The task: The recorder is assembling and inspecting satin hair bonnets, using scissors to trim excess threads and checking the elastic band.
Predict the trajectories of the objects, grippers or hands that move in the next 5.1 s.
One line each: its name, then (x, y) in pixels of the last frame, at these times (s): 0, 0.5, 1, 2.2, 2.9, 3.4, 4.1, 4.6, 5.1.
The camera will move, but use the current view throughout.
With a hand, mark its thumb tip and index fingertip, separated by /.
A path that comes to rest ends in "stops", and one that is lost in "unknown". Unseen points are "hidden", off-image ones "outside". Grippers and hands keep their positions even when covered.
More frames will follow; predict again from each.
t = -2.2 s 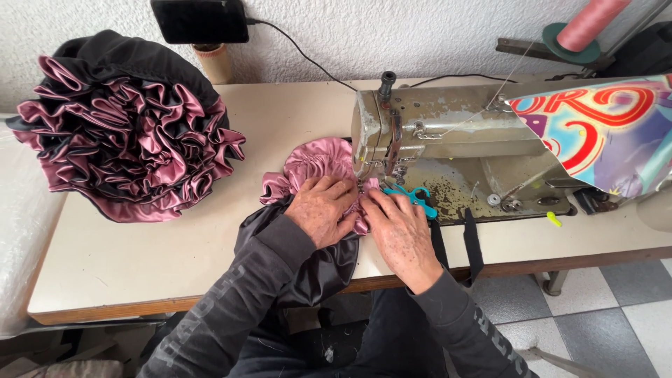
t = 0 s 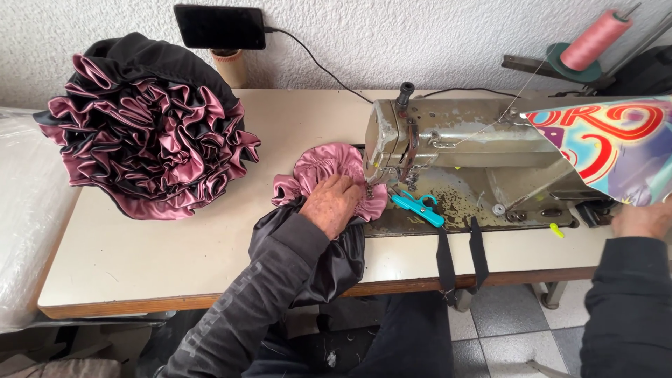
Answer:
black and pink satin bonnet: (315, 220) (286, 236) (279, 241) (280, 247) (279, 248) (278, 249) (283, 249) (277, 251) (275, 250)
turquoise thread snips: (419, 208) (419, 208) (419, 208) (345, 227) (340, 228) (374, 222) (369, 231) (346, 235) (347, 236)
left hand: (351, 204)/(357, 192) (318, 219)/(335, 198) (316, 230)/(323, 209) (329, 237)/(319, 206) (329, 236)/(319, 207) (327, 231)/(319, 207) (311, 230)/(323, 225) (309, 243)/(317, 238) (307, 241)/(315, 236)

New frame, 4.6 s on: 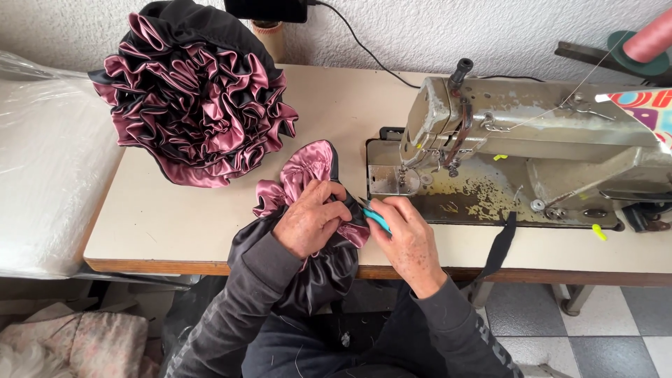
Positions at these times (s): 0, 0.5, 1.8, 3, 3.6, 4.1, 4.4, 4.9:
black and pink satin bonnet: (304, 228) (303, 227) (336, 177) (319, 192) (320, 205) (326, 205) stops
turquoise thread snips: (375, 217) (375, 218) (408, 212) (345, 209) (357, 215) (332, 247) (319, 236) (328, 246)
left hand: (336, 222)/(345, 218) (335, 221)/(344, 216) (314, 170)/(320, 165) (324, 259)/(321, 249) (302, 288)/(296, 287) (287, 274)/(276, 270) (281, 256)/(275, 253) (274, 266)/(270, 265)
right hand: (369, 222)/(374, 203) (370, 223)/(374, 205) (397, 211)/(409, 194) (334, 216)/(338, 197) (346, 222)/(351, 202) (316, 248)/(323, 225) (306, 243)/(310, 220) (313, 251)/(319, 228)

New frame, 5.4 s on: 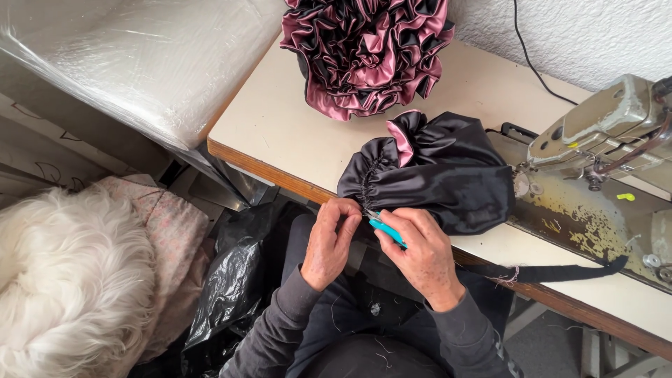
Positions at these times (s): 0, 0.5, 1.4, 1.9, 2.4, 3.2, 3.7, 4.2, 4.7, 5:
black and pink satin bonnet: (422, 175) (421, 175) (419, 178) (443, 186) (463, 187) stops
turquoise thread snips: (386, 229) (384, 228) (398, 255) (494, 223) (516, 249) (484, 253) (477, 247) (484, 251) (572, 262) (580, 267)
left hand: (358, 217)/(354, 216) (358, 220)/(355, 219) (343, 218)/(347, 216) (429, 193)/(430, 194) (451, 196)/(455, 199) (450, 224)/(446, 228) (446, 230)/(443, 233) (438, 231)/(437, 232) (383, 253)/(381, 244) (440, 216)/(445, 182)
right hand: (379, 231)/(385, 213) (378, 230)/(383, 214) (371, 258)/(398, 223) (475, 221)/(472, 224) (494, 249)/(523, 230) (470, 249)/(492, 234) (466, 245)/(488, 232) (471, 245)/(493, 233) (560, 261)/(584, 247) (463, 248)/(487, 229)

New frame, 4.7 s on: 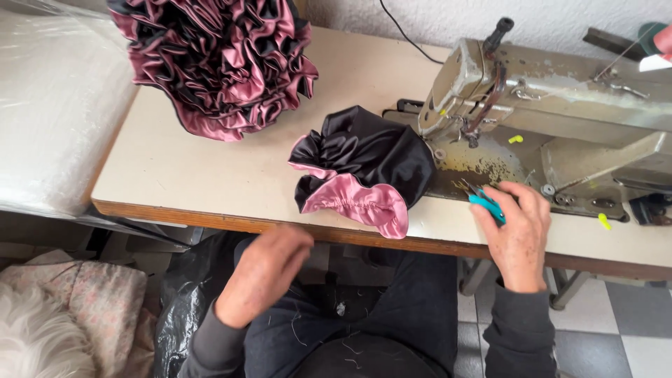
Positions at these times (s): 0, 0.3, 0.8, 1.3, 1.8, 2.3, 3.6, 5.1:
black and pink satin bonnet: (362, 170) (363, 170) (370, 213) (364, 229) (385, 254) (404, 279) (393, 273) (393, 276)
turquoise thread snips: (486, 205) (494, 208) (494, 208) (494, 208) (494, 208) (494, 208) (494, 208) (429, 291)
left hand: (310, 257)/(306, 249) (350, 205)/(343, 172) (353, 217)/(352, 218) (354, 251)/(351, 245) (400, 296)/(395, 280) (402, 312)/(410, 294) (391, 285)/(405, 278) (399, 285)/(407, 274)
right hand: (474, 208)/(488, 190) (386, 226)/(402, 201) (413, 208)/(409, 215) (398, 223)/(401, 226) (411, 247)/(417, 238) (427, 253)/(433, 232) (406, 246)/(409, 228) (412, 294)/(426, 273)

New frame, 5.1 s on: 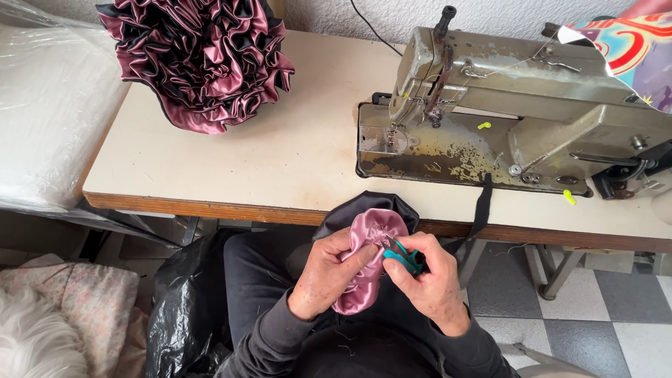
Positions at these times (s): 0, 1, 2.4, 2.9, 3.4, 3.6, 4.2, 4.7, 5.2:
black and pink satin bonnet: (368, 245) (369, 244) (325, 194) (335, 177) (371, 256) (389, 253) (360, 284) (321, 238) (330, 170)
turquoise thread snips: (401, 257) (428, 231) (483, 206) stops
left hand: (372, 252)/(380, 242) (372, 250)/(383, 242) (268, 177)/(277, 167) (302, 136)/(287, 122) (352, 246)/(355, 225) (294, 255)/(307, 238) (350, 310)/(360, 251) (243, 252)/(248, 228) (292, 243)/(289, 203)
right hand: (386, 262)/(399, 243) (418, 239)/(428, 225) (381, 197)/(389, 175) (333, 237)/(342, 200) (380, 227)/(374, 210) (511, 211)/(484, 197) (371, 277)/(345, 238) (406, 233)/(394, 199) (382, 208)/(360, 190)

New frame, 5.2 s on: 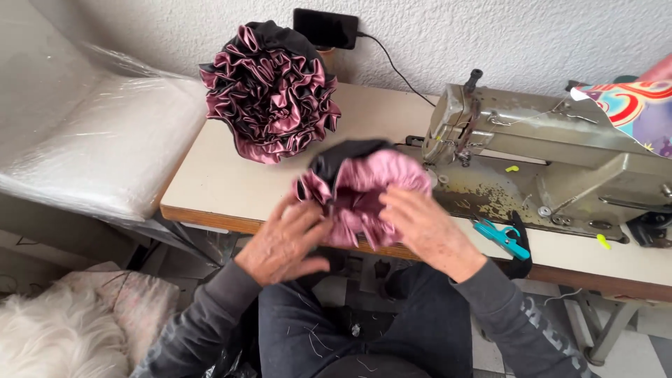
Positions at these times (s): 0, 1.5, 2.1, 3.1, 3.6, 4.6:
black and pink satin bonnet: (362, 194) (343, 190) (350, 194) (309, 202) (271, 230) (296, 85)
nested stack of satin bonnets: (271, 92) (271, 92) (271, 92) (271, 92) (294, 93) (353, 182)
left hand: (326, 255)/(326, 219) (336, 180)/(320, 159) (320, 182)/(309, 172) (275, 190)/(270, 184) (242, 214)/(242, 213) (277, 67)/(269, 73)
right hand: (406, 232)/(387, 213) (358, 236)/(359, 218) (388, 183)/(391, 184) (288, 141)/(299, 103) (313, 93)/(322, 43) (392, 179)/(408, 157)

